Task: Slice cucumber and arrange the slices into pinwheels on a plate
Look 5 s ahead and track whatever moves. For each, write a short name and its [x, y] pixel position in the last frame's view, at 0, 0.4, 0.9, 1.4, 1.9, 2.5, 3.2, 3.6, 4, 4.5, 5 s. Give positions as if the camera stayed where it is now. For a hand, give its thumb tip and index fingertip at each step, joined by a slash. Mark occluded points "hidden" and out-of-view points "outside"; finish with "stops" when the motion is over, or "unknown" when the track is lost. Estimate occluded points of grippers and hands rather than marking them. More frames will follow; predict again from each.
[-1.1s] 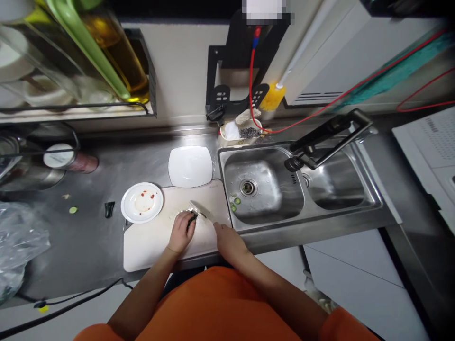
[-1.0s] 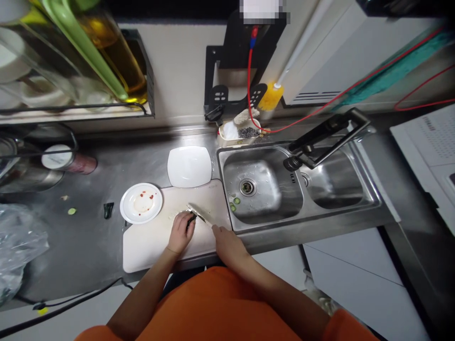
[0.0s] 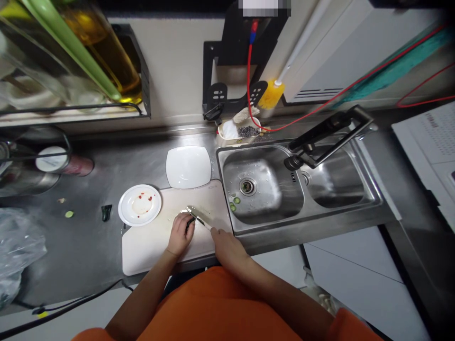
kitchen knife: [200, 218] [195, 211] [200, 212] [201, 221] [200, 219] [194, 211] [199, 216] [200, 219] [198, 217] [194, 211] [197, 215]
right hand: [222, 240]/[214, 236] [214, 230]/[206, 227] [220, 231]/[212, 227] [224, 242]/[216, 238] [221, 239]/[213, 236] [211, 229]/[205, 227] [221, 238]/[213, 234] [221, 239]/[214, 236] [219, 237]/[212, 234] [211, 229]/[205, 227] [218, 236]/[211, 232]

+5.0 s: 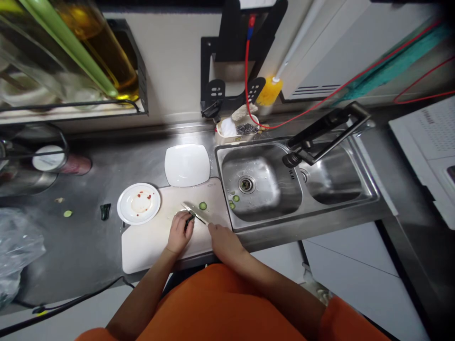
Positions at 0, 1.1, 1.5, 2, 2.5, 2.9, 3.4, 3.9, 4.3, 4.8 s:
right hand: [217, 233]/[211, 229] [212, 229]/[206, 227] [211, 226]/[205, 224] [219, 235]/[212, 232] [218, 235]/[212, 233] [215, 233]/[209, 231] [209, 226]/[203, 226] [217, 231]/[211, 227] [219, 238]/[212, 234] [218, 236]/[211, 233]

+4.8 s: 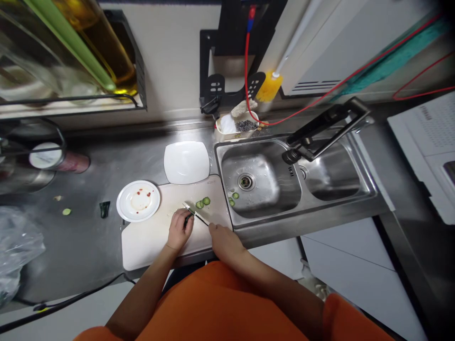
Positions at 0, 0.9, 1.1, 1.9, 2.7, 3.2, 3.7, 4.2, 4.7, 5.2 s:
kitchen knife: [197, 213] [194, 208] [197, 205] [197, 213] [190, 206] [195, 210] [197, 213] [194, 209] [187, 206] [199, 214]
dark green cucumber piece: [188, 217] [189, 216] [189, 216] [189, 217] [188, 217] [188, 217] [188, 217] [188, 217] [187, 217] [168, 225]
left hand: [191, 218]/[192, 213] [191, 218]/[192, 212] [190, 218]/[191, 212] [190, 218]/[191, 213] [190, 218]/[191, 213] [190, 219]/[191, 213] [190, 218]/[191, 213] [189, 218]/[190, 213] [189, 218]/[190, 213] [171, 225]/[169, 219]
right hand: [218, 233]/[211, 229] [212, 224]/[207, 221] [216, 226]/[211, 223] [217, 232]/[211, 229] [208, 223]/[203, 221] [216, 229]/[210, 226] [218, 233]/[212, 231] [214, 229]/[208, 226] [206, 222]/[201, 221] [220, 230]/[214, 228]

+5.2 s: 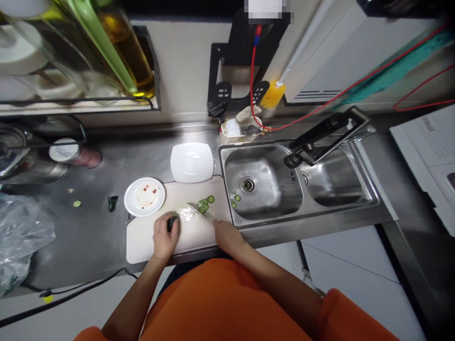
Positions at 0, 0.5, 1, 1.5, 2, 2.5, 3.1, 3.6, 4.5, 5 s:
kitchen knife: [201, 212] [207, 212] [214, 216] [215, 221] [206, 220] [201, 218] [195, 222] [195, 223] [197, 225] [202, 228]
dark green cucumber piece: [171, 222] [143, 226] stops
cucumber slice: hidden [216, 209] [216, 209] [212, 212] [180, 209] [183, 211] [183, 210] [184, 211] [183, 211] [170, 211]
left hand: [174, 221]/[173, 216] [155, 222]/[142, 215] [207, 206]/[204, 206] [212, 213]/[210, 210] [180, 210]/[179, 206] [181, 215]/[180, 207] [182, 214]/[181, 208] [182, 214]/[181, 208] [181, 214]/[180, 209] [167, 212]/[167, 211]
right hand: [221, 228]/[215, 227] [225, 221]/[222, 215] [226, 220]/[223, 220] [224, 225]/[220, 224] [224, 230]/[221, 232] [217, 233]/[210, 223] [213, 237]/[205, 227] [212, 237]/[204, 228] [216, 246]/[209, 237] [223, 246]/[215, 240]

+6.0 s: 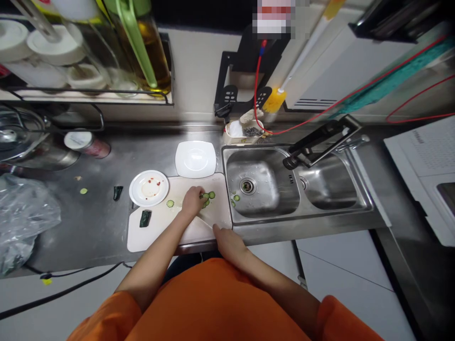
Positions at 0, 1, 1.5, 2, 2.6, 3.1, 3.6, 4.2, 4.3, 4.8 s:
kitchen knife: [205, 222] [206, 215] [198, 214] [197, 213] [201, 218] [202, 218] stops
cucumber slice: [205, 197] [186, 205] [187, 204] [186, 204] [188, 204] [170, 203] stops
left hand: [204, 197]/[204, 194] [185, 208]/[183, 202] [185, 207]/[184, 204] [185, 207]/[184, 203] [186, 207]/[185, 206] [168, 205]/[166, 206] [194, 201]/[193, 196] [202, 201]/[206, 196] [202, 201]/[206, 197] [196, 200]/[198, 196]
right hand: [223, 235]/[216, 232] [224, 233]/[216, 227] [214, 228]/[208, 224] [212, 230]/[206, 224] [219, 235]/[212, 230] stops

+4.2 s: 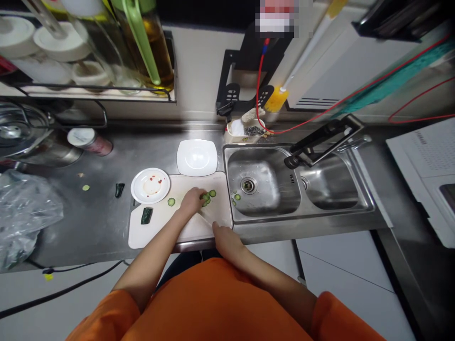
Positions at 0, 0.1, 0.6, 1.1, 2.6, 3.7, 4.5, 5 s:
kitchen knife: [205, 218] [206, 218] [206, 215] [208, 215] [206, 219] [207, 219] [207, 217] [201, 210]
cucumber slice: hidden hidden [198, 196] [188, 204] [190, 205] [171, 201] stops
cucumber slice: hidden hidden hidden hidden hidden [199, 199] [189, 201] [190, 201]
left hand: [202, 199]/[207, 194] [203, 199]/[207, 195] [198, 198]/[199, 194] [184, 203]/[189, 197] [186, 207]/[187, 207] [200, 204]/[200, 203] [186, 205]/[188, 203] [187, 204]/[188, 201]
right hand: [222, 235]/[215, 229] [221, 235]/[215, 229] [223, 234]/[216, 228] [226, 233]/[218, 226] [225, 236]/[218, 230] [224, 235]/[218, 232] [225, 234]/[217, 227] [216, 225]/[210, 221]

